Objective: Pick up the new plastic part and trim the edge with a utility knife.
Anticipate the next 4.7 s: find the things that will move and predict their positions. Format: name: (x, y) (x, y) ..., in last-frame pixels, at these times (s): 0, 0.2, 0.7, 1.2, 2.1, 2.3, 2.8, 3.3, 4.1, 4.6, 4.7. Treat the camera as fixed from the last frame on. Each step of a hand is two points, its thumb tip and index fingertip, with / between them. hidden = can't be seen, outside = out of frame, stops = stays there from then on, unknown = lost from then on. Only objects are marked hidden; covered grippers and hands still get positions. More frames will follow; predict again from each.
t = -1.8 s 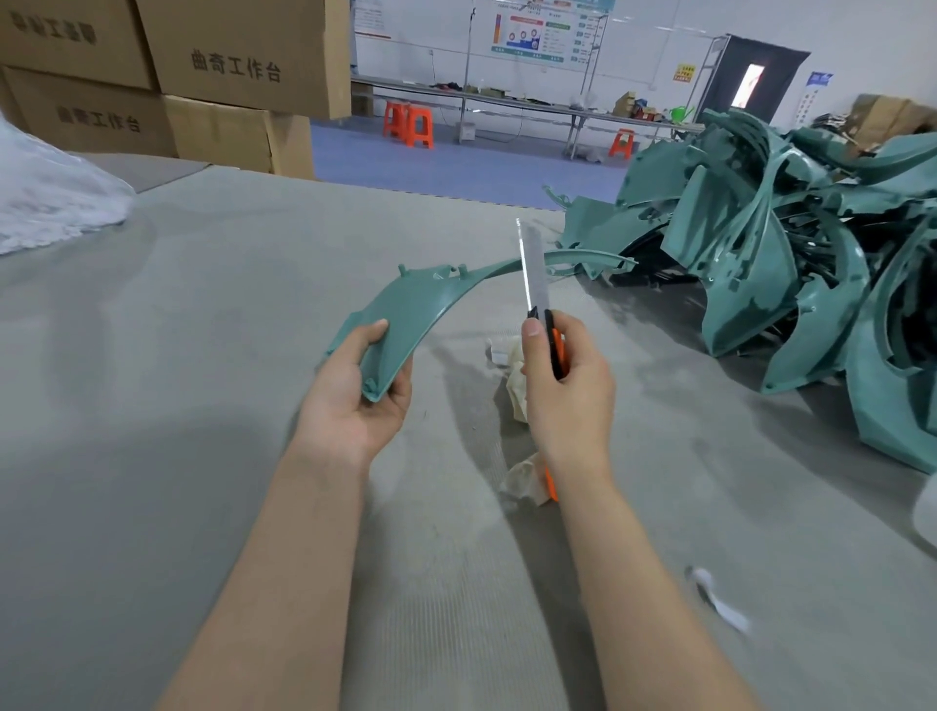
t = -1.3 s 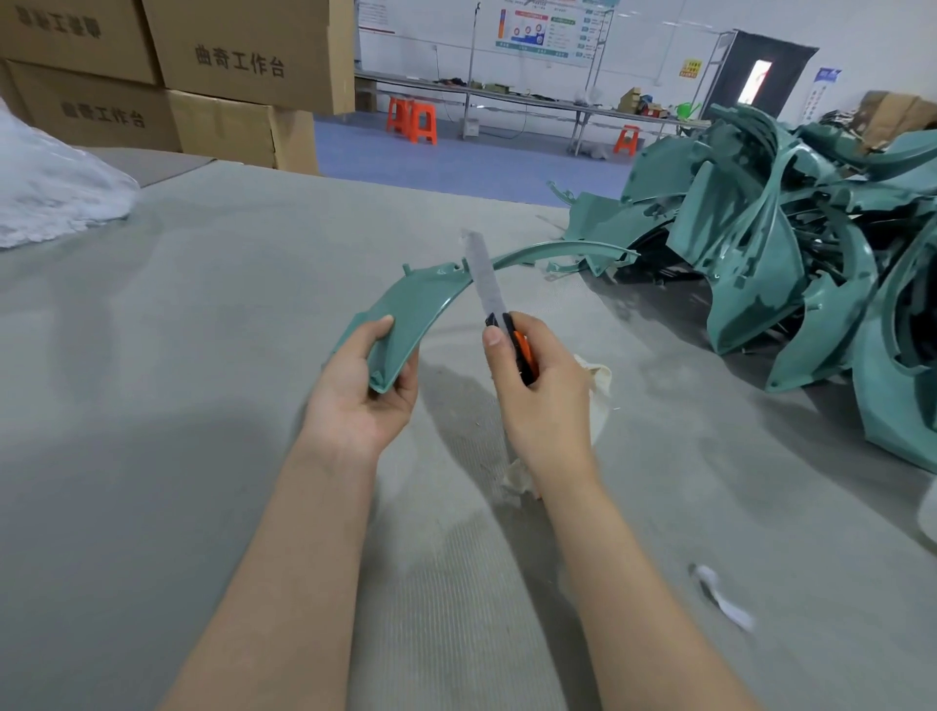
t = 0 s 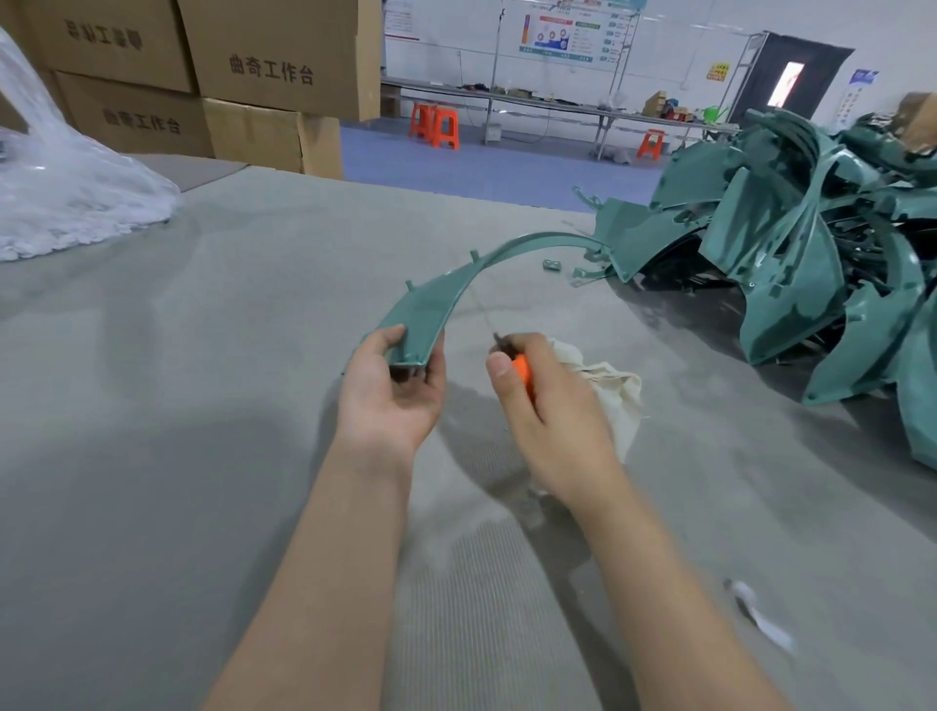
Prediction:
orange utility knife: (523, 374) (500, 392) (510, 392) (531, 380) (507, 393) (511, 388) (510, 388) (546, 374) (626, 374) (633, 380) (634, 381)
left hand: (416, 326)/(421, 313) (415, 325)/(419, 313) (423, 320)/(429, 308) (431, 320)/(435, 312) (406, 317)/(405, 306) (408, 316)/(405, 302) (411, 319)/(411, 304) (438, 326)/(442, 314) (411, 325)/(408, 326) stops
right hand: (493, 348)/(491, 347) (461, 371)/(468, 366) (468, 367)/(481, 384) (494, 351)/(501, 368) (461, 391)/(471, 367) (475, 366)/(490, 385) (475, 377)/(515, 409) (509, 348)/(547, 394) (606, 321)/(613, 337) (660, 321)/(618, 348) (660, 324)/(617, 349)

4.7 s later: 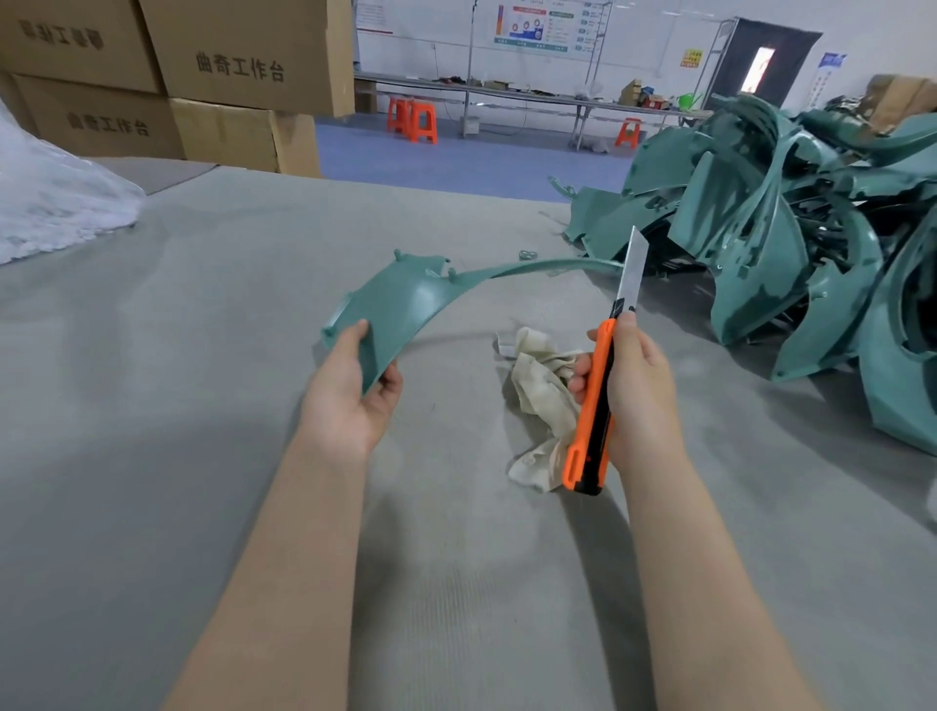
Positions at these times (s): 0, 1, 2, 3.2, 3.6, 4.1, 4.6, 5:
curved green plastic part: (406, 296) (415, 307) (413, 311) (395, 313) (400, 307) (406, 299) (403, 304) (411, 306)
orange utility knife: (605, 365) (531, 378) (503, 384) (484, 393) (504, 385) (463, 401) (509, 380) (503, 373)
left hand: (378, 322)/(377, 324) (383, 325)/(378, 326) (381, 334)/(377, 328) (377, 335)/(376, 324) (378, 338)/(377, 323) (382, 340)/(384, 328) (383, 336)/(385, 324) (398, 342)/(402, 323)
right hand: (627, 308)/(587, 334) (526, 323)/(513, 369) (483, 333)/(487, 385) (465, 347)/(475, 394) (485, 336)/(496, 384) (440, 370)/(463, 413) (489, 334)/(503, 383) (490, 328)/(497, 379)

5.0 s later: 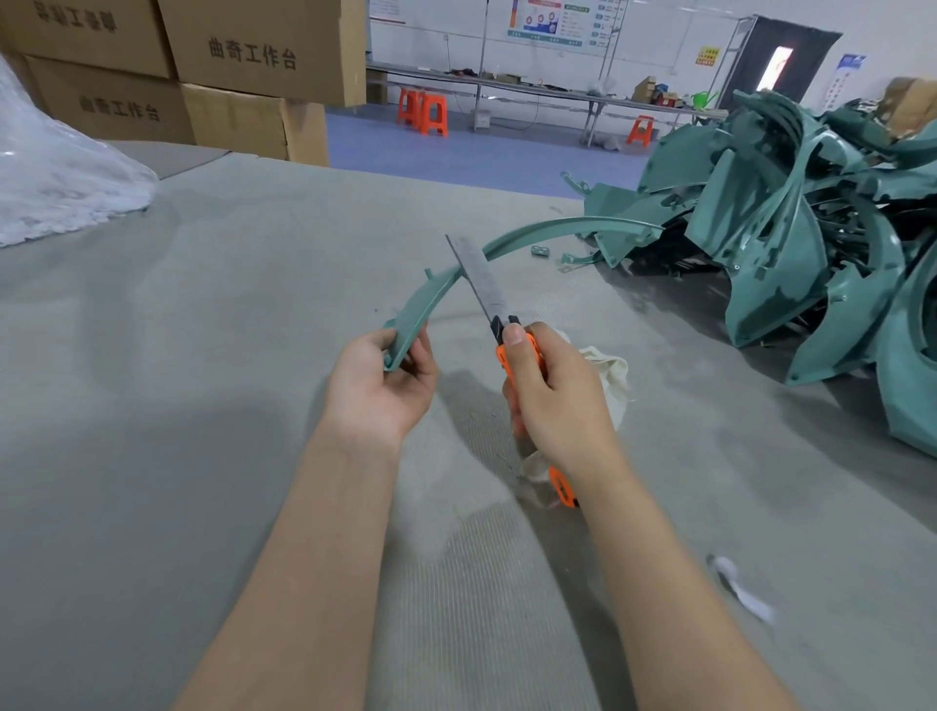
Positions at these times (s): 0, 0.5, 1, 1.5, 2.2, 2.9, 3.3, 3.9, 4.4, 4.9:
curved green plastic part: (426, 298) (432, 306) (429, 296) (413, 289) (411, 284) (402, 275) (410, 271) (484, 313) (423, 282) (432, 279)
orange utility knife: (518, 368) (510, 376) (480, 390) (523, 378) (483, 399) (519, 381) (485, 399) (609, 335) (600, 340) (558, 365)
left hand: (412, 333)/(416, 314) (422, 335)/(426, 320) (410, 335)/(411, 324) (385, 314)/(386, 301) (396, 325)/(393, 313) (375, 300)/(373, 280) (391, 314)/(392, 299) (446, 331)/(462, 320) (410, 321)/(418, 317) (405, 303)/(405, 290)
right hand: (507, 322)/(511, 373) (491, 334)/(503, 379) (451, 363)/(474, 406) (506, 333)/(513, 383) (455, 363)/(470, 406) (499, 335)/(504, 383) (459, 364)/(471, 407) (621, 289)/(586, 326) (611, 292)/(576, 332) (546, 311)/(544, 368)

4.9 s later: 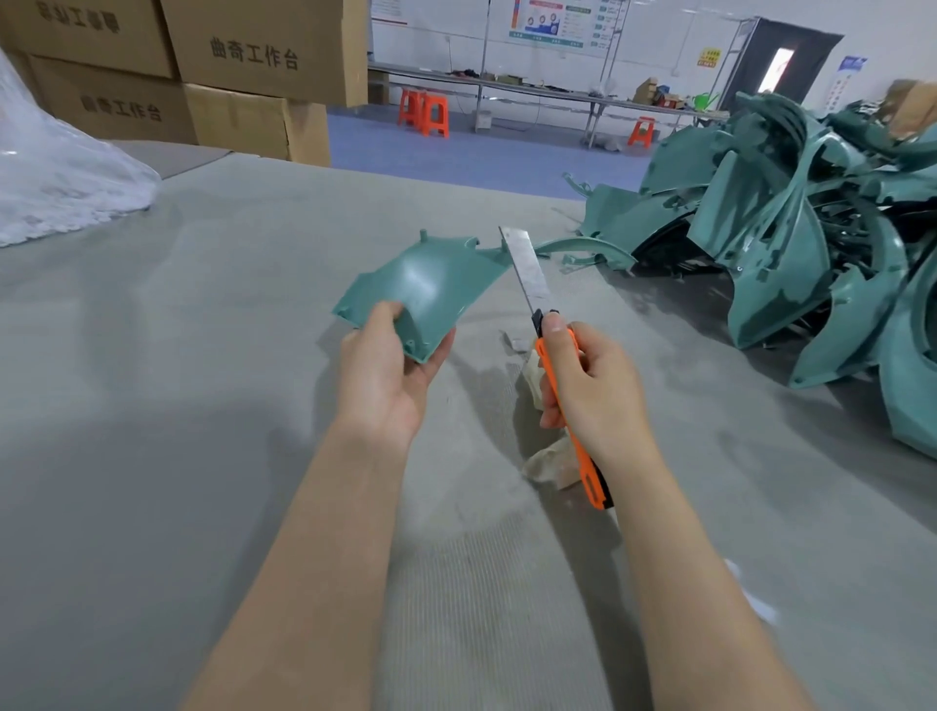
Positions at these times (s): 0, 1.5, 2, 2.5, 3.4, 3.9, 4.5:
curved green plastic part: (435, 280) (436, 281) (426, 289) (424, 279) (415, 271) stops
orange utility knife: (561, 367) (541, 368) (518, 378) (493, 388) (496, 390) (485, 400) (498, 386)
right hand: (549, 312)/(546, 369) (531, 320)/(539, 378) (502, 334)/(510, 386) (469, 353)/(494, 402) (473, 354)/(496, 402) (456, 370)/(480, 418) (476, 351)/(499, 402)

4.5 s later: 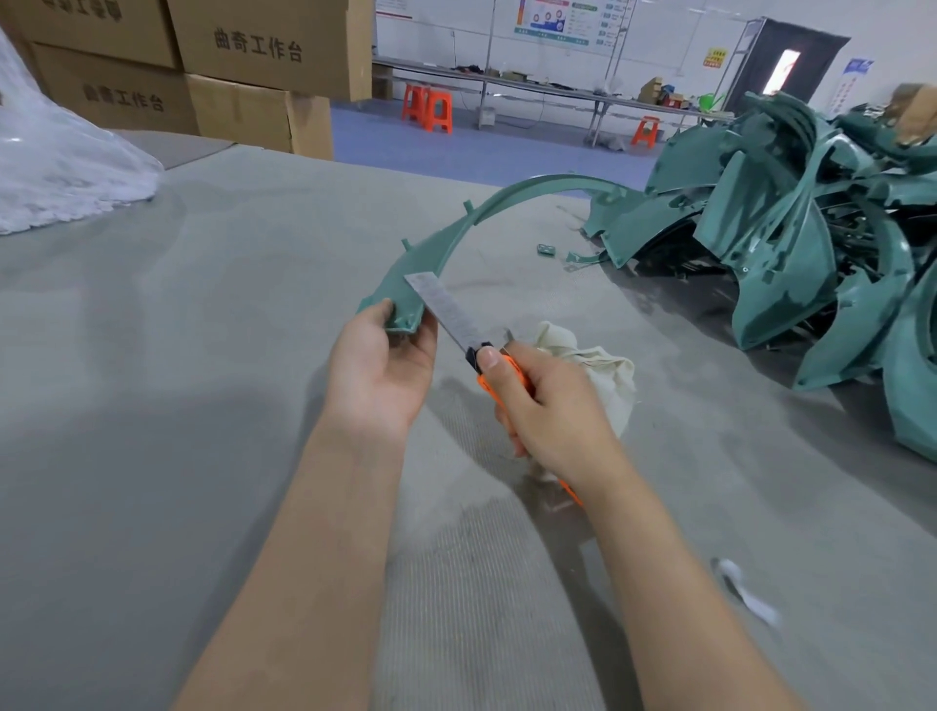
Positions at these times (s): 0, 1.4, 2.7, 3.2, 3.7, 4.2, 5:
curved green plastic part: (423, 264) (452, 253) (542, 288) (515, 340) (452, 306) (459, 303) (442, 295)
orange utility knife: (504, 383) (563, 348) (625, 343) (639, 338) (616, 350) (586, 357) (556, 375)
left hand: (403, 301)/(411, 278) (457, 290)/(446, 262) (357, 270)/(357, 289) (481, 362)/(504, 345) (439, 288)/(453, 291) (442, 283)/(457, 286) (423, 273)/(437, 275)
right hand: (482, 347)/(505, 399) (515, 322)/(538, 336) (581, 327)/(602, 342) (586, 324)/(594, 315) (618, 291)/(588, 350) (593, 301)/(583, 368) (550, 325)/(556, 389)

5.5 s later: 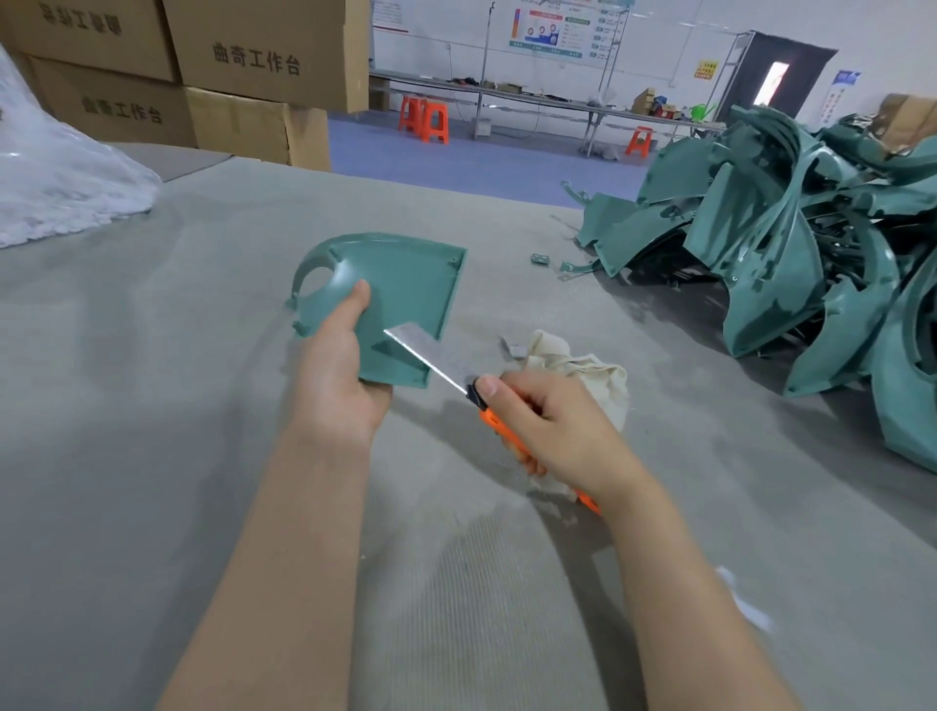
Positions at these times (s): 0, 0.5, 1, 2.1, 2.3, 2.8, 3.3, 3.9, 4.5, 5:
curved green plastic part: (392, 296) (450, 292) (445, 291) (468, 256) (497, 259) (455, 289) (458, 308) (413, 299) (393, 298) (446, 282)
orange utility knife: (502, 419) (586, 379) (573, 386) (577, 372) (586, 372) (606, 390) (585, 372) (536, 389) (514, 408) (596, 376)
left hand: (377, 283)/(384, 279) (428, 275)/(432, 266) (428, 276)/(435, 268) (479, 268)/(479, 265) (512, 280)/(516, 283) (444, 274)/(447, 266) (445, 285)/(453, 276) (396, 282)/(405, 285) (375, 283)/(378, 281) (449, 286)/(452, 281)
right hand: (482, 373)/(509, 425) (590, 313)/(597, 385) (553, 327)/(575, 396) (523, 340)/(538, 340) (545, 344)/(552, 370) (589, 308)/(575, 349) (554, 324)/(583, 390) (487, 358)/(524, 409) (458, 382)/(507, 424) (551, 312)/(562, 318)

